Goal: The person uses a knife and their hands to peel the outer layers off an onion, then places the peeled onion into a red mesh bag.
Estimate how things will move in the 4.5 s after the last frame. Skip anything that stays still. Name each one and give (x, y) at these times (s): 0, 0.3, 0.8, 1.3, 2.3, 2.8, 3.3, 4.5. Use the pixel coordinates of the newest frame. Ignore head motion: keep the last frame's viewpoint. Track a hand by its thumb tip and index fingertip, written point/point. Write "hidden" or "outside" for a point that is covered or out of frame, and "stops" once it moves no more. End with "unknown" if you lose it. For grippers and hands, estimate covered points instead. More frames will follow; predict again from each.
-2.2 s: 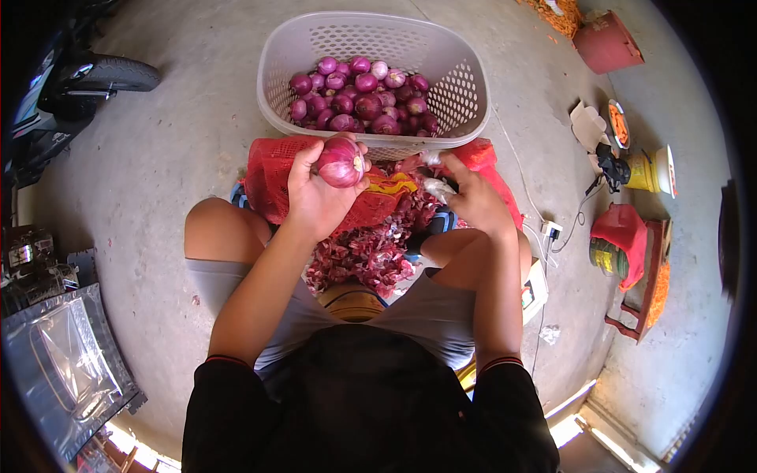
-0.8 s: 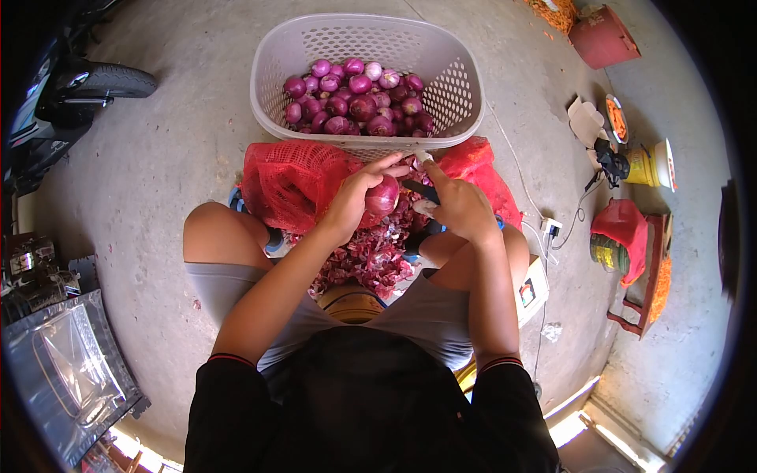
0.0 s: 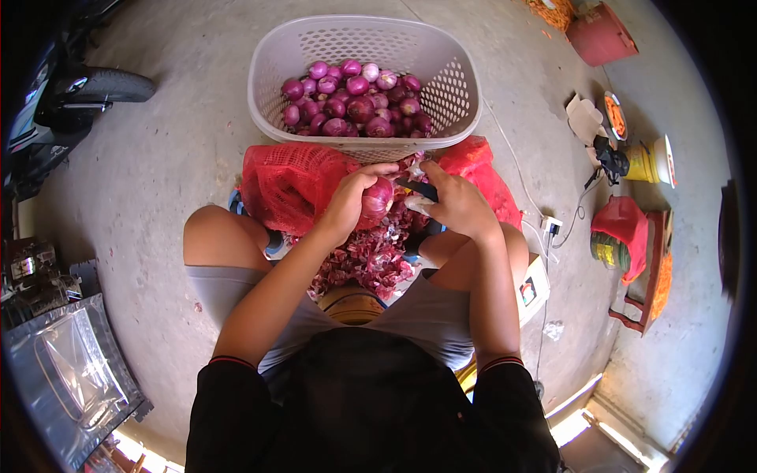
red onion: (375, 196) (375, 195) (386, 209) (375, 174) (381, 185) (372, 176) (362, 164) (356, 159)
small knife with blue handle: (421, 189) (420, 187) (436, 175) (425, 170) (429, 178) (417, 170) (394, 179) (405, 171)
left hand: (371, 179)/(395, 167) (368, 177)/(391, 167) (385, 196)/(402, 178) (356, 163)/(378, 149) (370, 177)/(386, 161) (360, 169)/(375, 148) (359, 162)/(361, 136) (339, 146)/(353, 134)
right hand: (411, 202)/(422, 171) (410, 200)/(421, 172) (437, 185)/(431, 150) (422, 183)/(427, 148) (432, 192)/(431, 157) (426, 200)/(417, 171) (408, 207)/(402, 177) (402, 191)/(403, 171)

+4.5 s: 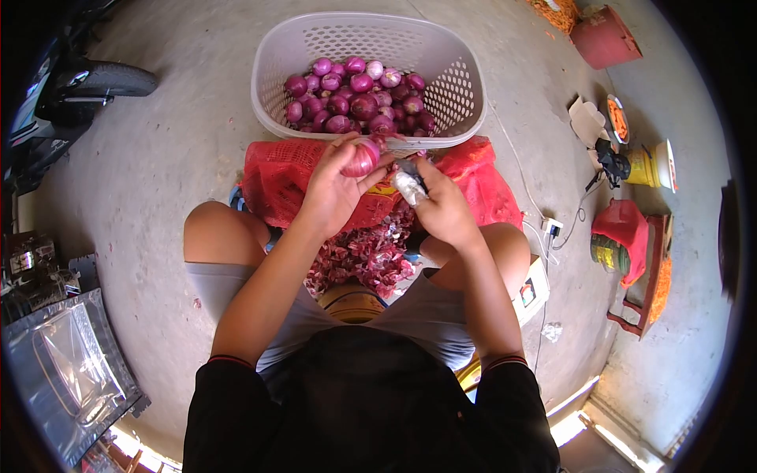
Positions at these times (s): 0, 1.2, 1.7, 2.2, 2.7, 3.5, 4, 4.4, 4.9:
red onion: (361, 157) (377, 174) (375, 172) stops
small knife with blue handle: (410, 170) (412, 184) (406, 188) (410, 183) (403, 200) (392, 209) (415, 190) (409, 179) (404, 181)
left hand: (344, 143)/(359, 132) (380, 178)/(380, 149) (380, 178)/(378, 149) (381, 178)/(379, 150) (375, 169)/(376, 143) (352, 147)/(372, 142) (353, 156)/(367, 137) (371, 177)/(374, 146) (369, 182)/(371, 141)
right hand: (407, 190)/(408, 170) (407, 201)/(408, 186) (398, 205)/(401, 198) (399, 199)/(407, 184) (405, 218)/(403, 203) (390, 224)/(391, 209) (400, 207)/(410, 190) (402, 196)/(404, 183) (407, 200)/(399, 184)

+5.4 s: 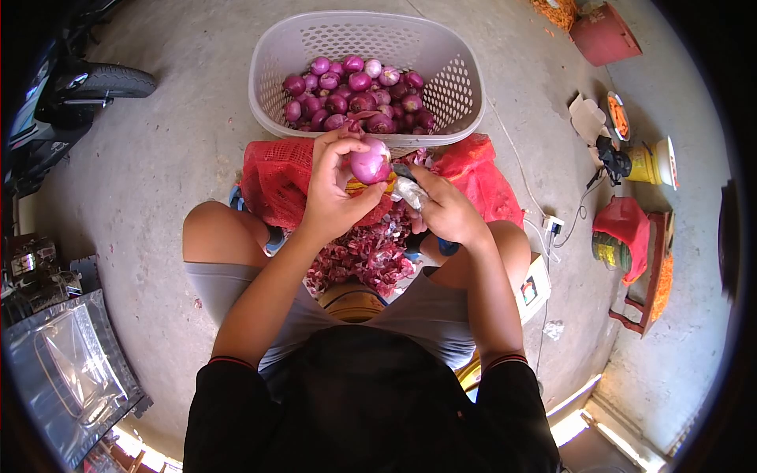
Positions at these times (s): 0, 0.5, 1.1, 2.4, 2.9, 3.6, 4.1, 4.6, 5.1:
red onion: (370, 161) (370, 162) (371, 163) (375, 166) (378, 170) (377, 171) (374, 170) (376, 175) (377, 176)
small knife with blue handle: (405, 171) (405, 168) (405, 169) (414, 171) (413, 180) (409, 181) (417, 177) (407, 185) (403, 200)
left hand: (382, 185)/(364, 143) (385, 183)/(374, 140) (387, 187)/(375, 143) (369, 177)/(374, 135) (371, 181)/(373, 138) (369, 184)/(372, 140) (364, 183)/(367, 139) (376, 198)/(376, 151) (368, 184)/(374, 146)
right hand: (408, 194)/(400, 179) (406, 191)/(399, 181) (405, 193)/(399, 188) (404, 191)/(399, 176) (406, 201)/(402, 182) (407, 203)/(401, 190) (399, 196)/(410, 184) (400, 205)/(399, 194) (402, 216)/(403, 198)

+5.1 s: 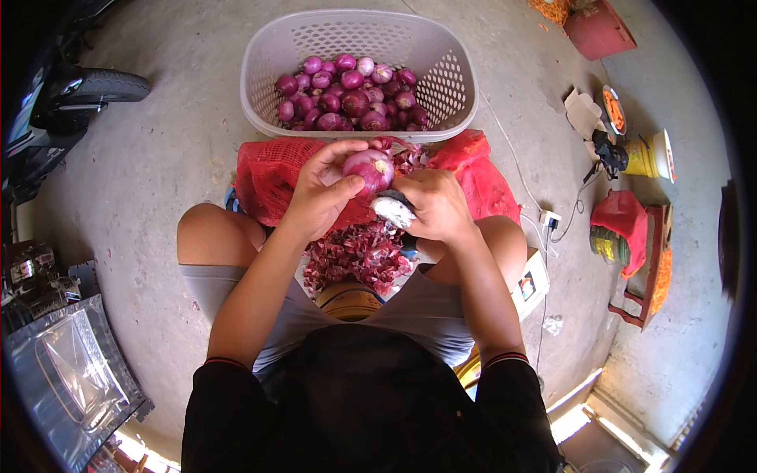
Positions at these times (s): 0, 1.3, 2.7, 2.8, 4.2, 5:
red onion: (368, 173) (362, 165) (361, 168) (361, 166) (355, 163) (359, 174)
small knife with blue handle: (395, 196) (387, 191) (411, 158) (410, 160) (395, 181) (392, 187)
left hand: (359, 182)/(364, 143) (355, 168)/(350, 137) (339, 146)/(373, 153) (343, 150)/(374, 153) (343, 149)/(365, 145) (349, 167)/(366, 152)
right hand: (394, 213)/(395, 195) (383, 208)/(387, 193) (410, 175)/(407, 136) (413, 177)/(406, 141) (401, 199)/(408, 155) (391, 205)/(396, 162)

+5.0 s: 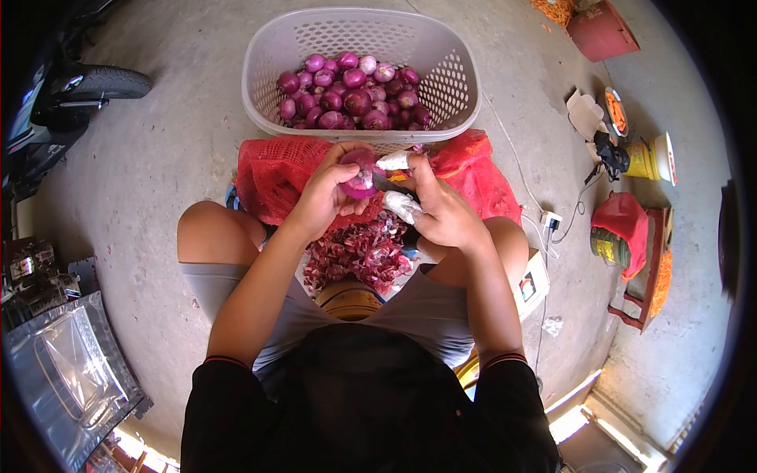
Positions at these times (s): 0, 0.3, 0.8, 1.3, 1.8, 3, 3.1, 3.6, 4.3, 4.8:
red onion: (361, 174) (362, 176) (365, 180) (367, 184) (368, 188) (366, 187) (366, 186) (365, 185) (368, 197) (365, 195)
left hand: (351, 167)/(368, 151) (355, 168)/(371, 154) (359, 171)/(371, 155) (363, 179)/(376, 163) (368, 185)/(376, 164) (362, 179)/(375, 163) (362, 181)/(375, 162) (360, 179)/(373, 161) (367, 192)/(384, 175) (365, 190)/(381, 172)
right hand: (393, 205)/(398, 162) (396, 208)/(400, 163) (399, 209)/(404, 156) (405, 206)/(408, 157) (402, 216)/(402, 161) (388, 202)/(378, 168) (391, 202)/(378, 172) (408, 200)/(391, 158) (401, 207)/(398, 154) (401, 219)/(400, 162)

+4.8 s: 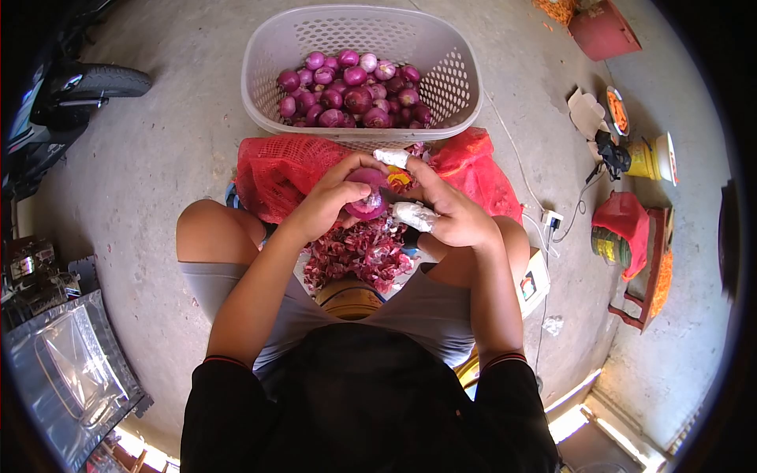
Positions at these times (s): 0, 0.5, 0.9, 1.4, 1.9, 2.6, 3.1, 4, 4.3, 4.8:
red onion: (365, 194) (365, 191) (363, 189) (364, 167) (365, 176) stops
small knife with blue handle: (396, 197) (397, 199) (396, 196) (395, 183) (393, 180) (396, 193) (396, 186) (410, 187) (400, 184) (403, 185)
left hand: (365, 189)/(382, 170) (360, 184)/(378, 169) (356, 179)/(373, 164) (365, 181)/(365, 142) (377, 188)/(374, 153) (383, 192)/(379, 156) (379, 192)/(375, 156) (375, 196)/(381, 158) (377, 196)/(382, 158) (376, 192)/(378, 150)
right hand: (401, 218)/(401, 160) (404, 216)/(399, 158) (398, 217)/(394, 166) (397, 196)/(412, 158) (386, 193)/(410, 136) (384, 206)/(411, 140) (379, 210)/(407, 142) (388, 203)/(412, 138) stops

